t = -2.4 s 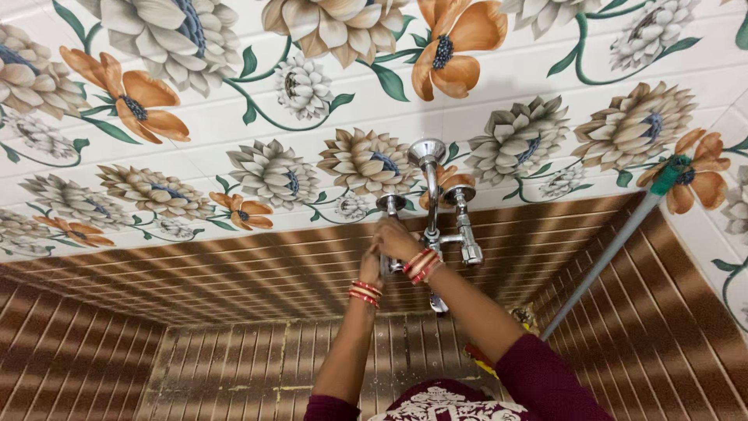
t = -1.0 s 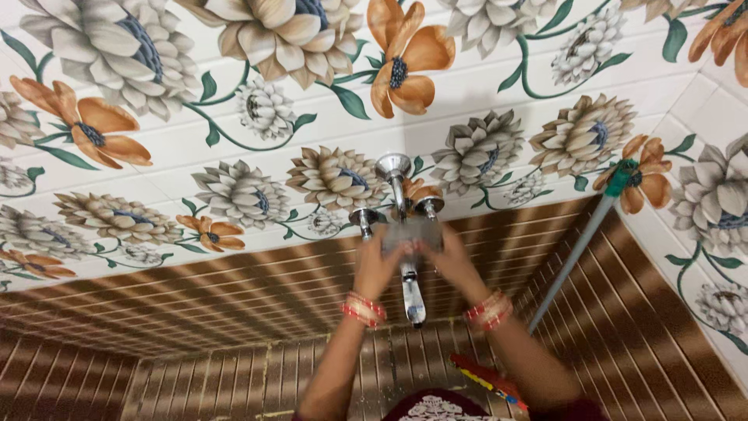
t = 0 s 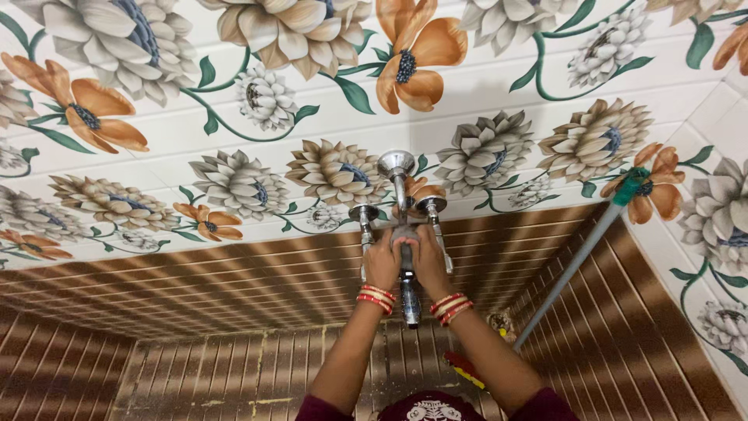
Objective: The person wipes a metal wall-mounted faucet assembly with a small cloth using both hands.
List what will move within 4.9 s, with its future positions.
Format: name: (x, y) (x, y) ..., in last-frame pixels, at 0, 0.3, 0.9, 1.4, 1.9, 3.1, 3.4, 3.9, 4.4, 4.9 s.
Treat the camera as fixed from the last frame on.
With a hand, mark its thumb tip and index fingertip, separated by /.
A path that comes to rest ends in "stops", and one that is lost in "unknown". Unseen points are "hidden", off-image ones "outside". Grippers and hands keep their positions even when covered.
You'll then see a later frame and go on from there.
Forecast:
small grey cloth: (404, 235) (408, 256) (453, 253) (438, 220) hidden (434, 280) (438, 270) (446, 294) (413, 293) (413, 285)
left hand: (400, 236)/(391, 230) (406, 242)/(392, 254) (435, 278)/(435, 240) (430, 226)/(415, 211) (456, 239)/(446, 224) (433, 296)/(436, 279) (429, 284)/(434, 273) (445, 300)/(437, 288) (408, 294)/(394, 279) (406, 281)/(399, 278)
right hand: (409, 235)/(415, 230) (413, 246)/(420, 244) (448, 260)/(452, 237) (439, 225)/(442, 220) (456, 252)/(448, 243) (424, 281)/(423, 273) (438, 275)/(439, 265) (453, 297)/(457, 283) (417, 297)/(422, 284) (415, 282)/(414, 279)

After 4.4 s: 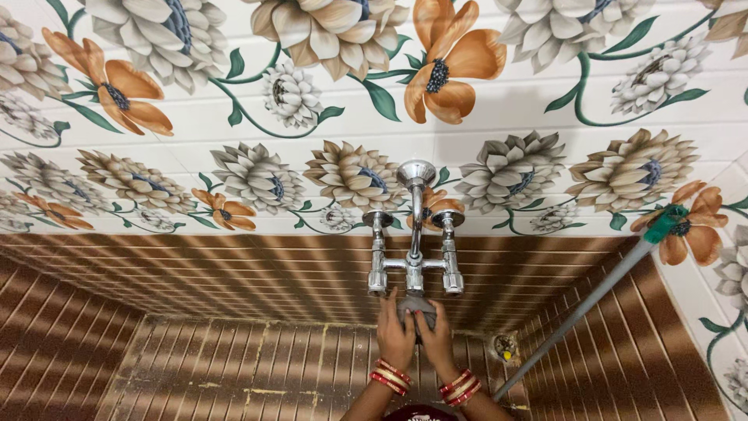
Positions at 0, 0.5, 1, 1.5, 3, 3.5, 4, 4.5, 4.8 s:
small grey cloth: (415, 309) (416, 300) (417, 316) (409, 315) (413, 329) (399, 326) (362, 267) (381, 272) (363, 270)
left hand: (409, 310)/(397, 292) (410, 295)/(403, 291) (407, 313)/(399, 311) (393, 304)/(400, 307) (395, 323)/(398, 319) (384, 316)/(383, 318) (367, 266)/(357, 254) (391, 272)/(373, 258) (363, 271)/(360, 267)
right hand: (418, 313)/(426, 301) (419, 298)/(418, 294) (417, 318)/(421, 315) (398, 339)/(416, 296) (427, 350)/(421, 313) (401, 345)/(409, 310) (375, 283)/(374, 260) (383, 299)/(392, 272) (371, 293)/(368, 270)

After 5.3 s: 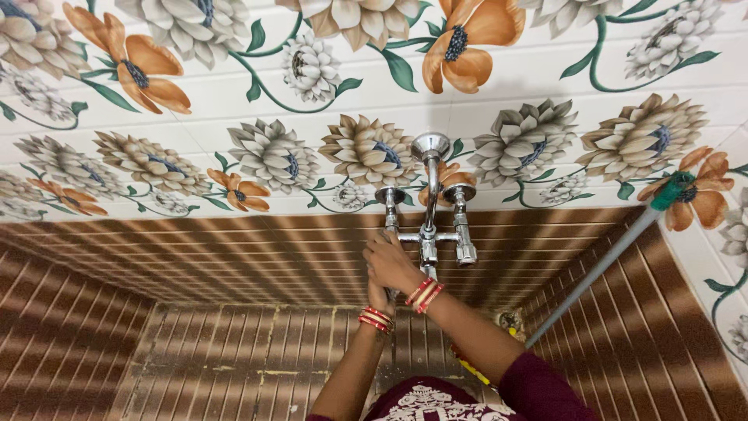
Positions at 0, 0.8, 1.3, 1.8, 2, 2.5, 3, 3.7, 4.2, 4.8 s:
small grey cloth: (397, 224) (428, 168) (429, 219) (445, 240) (470, 249) (467, 225) (474, 211) (475, 239) (469, 218) (493, 257)
left hand: (368, 265)/(383, 254) (425, 164)/(415, 159) (424, 225)/(414, 226) (443, 242)/(432, 241) (466, 264)/(457, 231) (465, 233)/(451, 218) (477, 246)/(464, 202) (469, 250)/(457, 222) (460, 230)/(443, 207) (484, 258)/(488, 238)
right hand: (369, 271)/(368, 258) (432, 184)/(435, 165) (427, 235)/(437, 228) (450, 247)/(456, 237) (466, 250)/(470, 236) (469, 226)/(468, 217) (472, 216)/(480, 203) (472, 247)/(472, 226) (468, 229)/(467, 212) (480, 263)/(488, 254)

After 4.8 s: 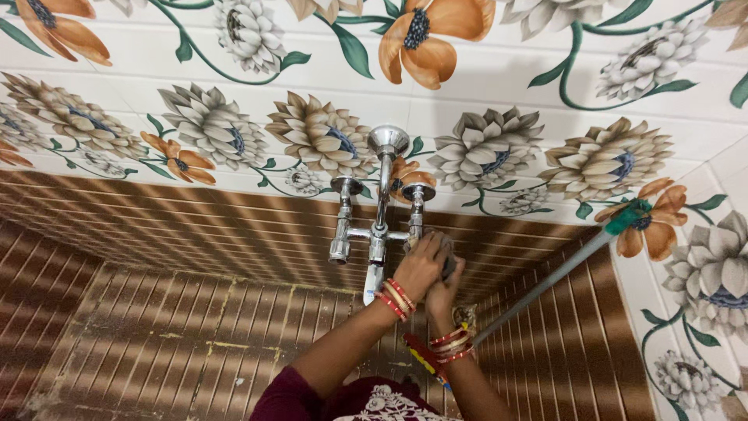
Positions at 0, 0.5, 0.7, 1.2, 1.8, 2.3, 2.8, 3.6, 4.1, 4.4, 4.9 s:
small grey cloth: (446, 262) (381, 286) (374, 283) (376, 275) (372, 287) (372, 303) (375, 274) (361, 251) (383, 151) (369, 173) (373, 238)
left hand: (436, 263)/(443, 243) (369, 295)/(372, 275) (374, 293)/(363, 266) (373, 276)/(365, 248) (367, 296)/(361, 275) (363, 318)/(357, 288) (366, 282)/(357, 258) (353, 263)/(347, 233) (373, 157)/(364, 126) (363, 183)/(356, 155) (359, 244)/(357, 218)
right hand: (434, 266)/(444, 257) (380, 292)/(386, 277) (375, 295)/(385, 275) (381, 277)/(391, 254) (372, 301)/(387, 280) (372, 316)/(383, 293) (376, 280)/(393, 262) (358, 265)/(375, 230) (383, 164)/(401, 143) (370, 192)/(383, 165) (375, 254)/(378, 225)

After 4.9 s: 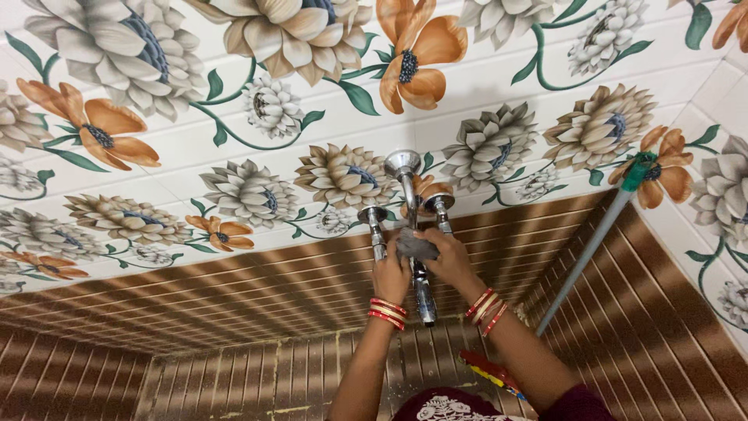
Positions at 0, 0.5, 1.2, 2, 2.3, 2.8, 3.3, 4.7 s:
small grey cloth: (415, 246) (412, 255) (365, 246) (362, 296) (391, 306) (428, 300) (417, 294) (423, 286)
left hand: (404, 254)/(396, 233) (401, 263)/(393, 253) (366, 256)/(356, 241) (364, 306)/(371, 283) (382, 325)/(386, 299) (423, 295)/(418, 284) (404, 295)/(409, 296) (418, 287)/(408, 275)
right hand: (421, 259)/(417, 232) (417, 267)/(420, 248) (378, 246)/(380, 233) (375, 302)/(359, 284) (405, 325)/(397, 294) (428, 312)/(437, 289) (412, 299)/(423, 284) (423, 283)/(419, 285)

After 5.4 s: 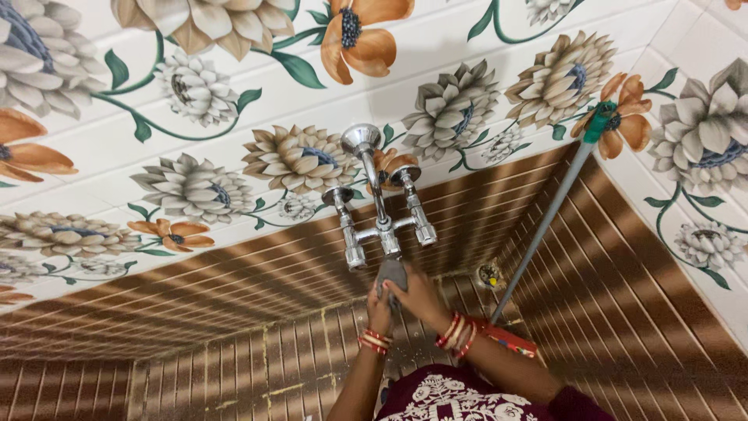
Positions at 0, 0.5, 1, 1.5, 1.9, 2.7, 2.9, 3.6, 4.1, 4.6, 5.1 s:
small grey cloth: (392, 276) (403, 267) (425, 284) (426, 227) (445, 229) (416, 238) (429, 228) (432, 227) (428, 228) (424, 229) hidden
left hand: (385, 282)/(388, 272) (396, 267)/(396, 262) (408, 292)/(405, 260) (427, 244)/(415, 220) (453, 228)/(439, 214) (416, 251)/(407, 235) (434, 239)/(411, 229) (425, 227)/(412, 210) (448, 219)/(442, 214) (415, 233)/(406, 215) (435, 199)/(426, 188)
right hand: (388, 284)/(394, 269) (403, 267)/(397, 263) (427, 283)/(417, 283) (426, 234)/(422, 215) (445, 225)/(435, 222) (410, 240)/(409, 232) (434, 227)/(430, 220) (427, 223)/(419, 219) (440, 217)/(430, 213) (417, 225)/(410, 218) (439, 198)/(426, 199)

